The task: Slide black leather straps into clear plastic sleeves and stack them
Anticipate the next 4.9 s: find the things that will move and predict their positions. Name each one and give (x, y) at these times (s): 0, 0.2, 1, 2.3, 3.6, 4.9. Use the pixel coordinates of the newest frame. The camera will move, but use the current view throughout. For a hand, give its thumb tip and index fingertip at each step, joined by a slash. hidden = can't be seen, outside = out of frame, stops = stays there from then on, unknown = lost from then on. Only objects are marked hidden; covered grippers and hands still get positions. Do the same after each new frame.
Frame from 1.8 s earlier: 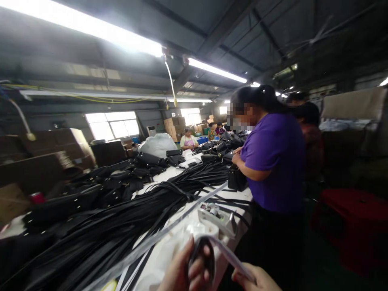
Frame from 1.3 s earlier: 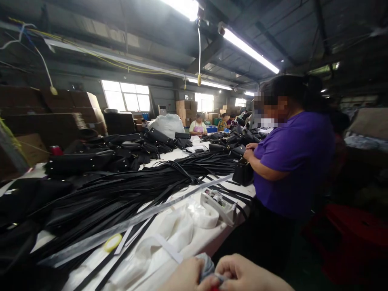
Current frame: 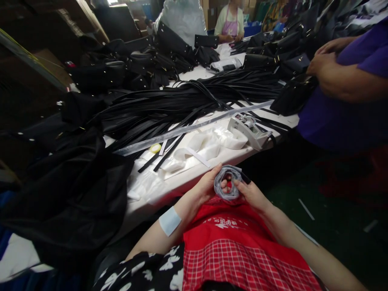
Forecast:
black strap in clear plastic sleeve: (229, 183) (228, 186) (221, 200) (207, 205) (216, 211) (216, 202)
white and tan paper strip: (196, 156) (196, 156) (196, 156) (193, 151) (216, 193) (220, 195)
left hand: (221, 163)/(229, 180) (225, 167)/(230, 176) (222, 177)/(221, 190) (201, 191)/(210, 194) (216, 192)/(220, 198) (214, 187)/(217, 197)
right hand: (233, 180)/(226, 179) (232, 182)/(226, 185) (219, 205)/(222, 209) (201, 155)/(199, 158) (221, 194)/(226, 201) (233, 192)/(224, 191)

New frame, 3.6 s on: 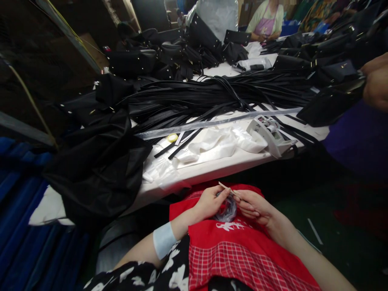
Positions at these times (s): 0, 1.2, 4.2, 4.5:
black strap in clear plastic sleeve: (226, 208) (226, 199) hidden hidden
white and tan paper strip: (229, 191) (234, 193) (135, 91) (138, 98)
tan paper strip: hidden (217, 186) (174, 125) hidden
left hand: (229, 189)/(230, 196) (227, 184)/(227, 196) (174, 134)/(181, 140) unknown
right hand: (233, 193)/(237, 201) (248, 193)/(237, 191) (105, 70)/(115, 75) (111, 81)/(119, 85)

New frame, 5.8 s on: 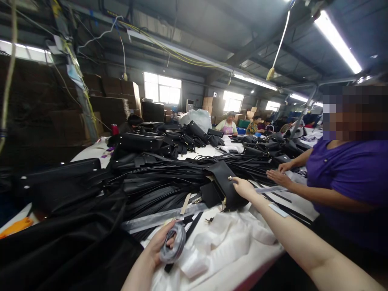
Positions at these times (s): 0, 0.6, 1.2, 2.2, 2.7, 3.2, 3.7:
black strap in clear plastic sleeve: (172, 243) (172, 244) (173, 244) hidden hidden hidden (257, 254)
black leather handbag: (226, 186) (223, 186) (219, 183) (258, 183) (280, 187) (307, 192) (307, 192)
white and tan paper strip: hidden hidden hidden hidden hidden (321, 257) (362, 290)
tan paper strip: (186, 204) (186, 205) (186, 204) hidden hidden hidden (195, 207)
right hand: (233, 185)/(231, 182) (234, 187)/(230, 181) (212, 194)/(211, 188) (259, 162)/(260, 159) unknown

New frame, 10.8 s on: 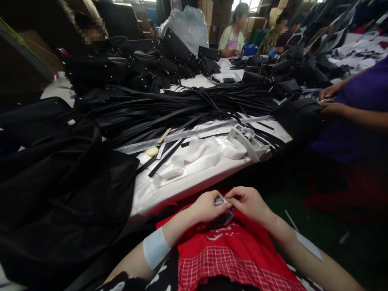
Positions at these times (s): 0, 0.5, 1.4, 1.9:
black strap in clear plastic sleeve: (222, 212) (221, 204) (225, 205) (226, 202)
white and tan paper strip: (221, 201) (226, 196) stops
left hand: (231, 206)/(225, 204) (228, 188)/(230, 191) (230, 195)/(230, 192) (229, 193)/(230, 190)
right hand: (228, 199)/(226, 202) (233, 204)/(225, 191) (262, 142)/(261, 148) (269, 151)/(270, 156)

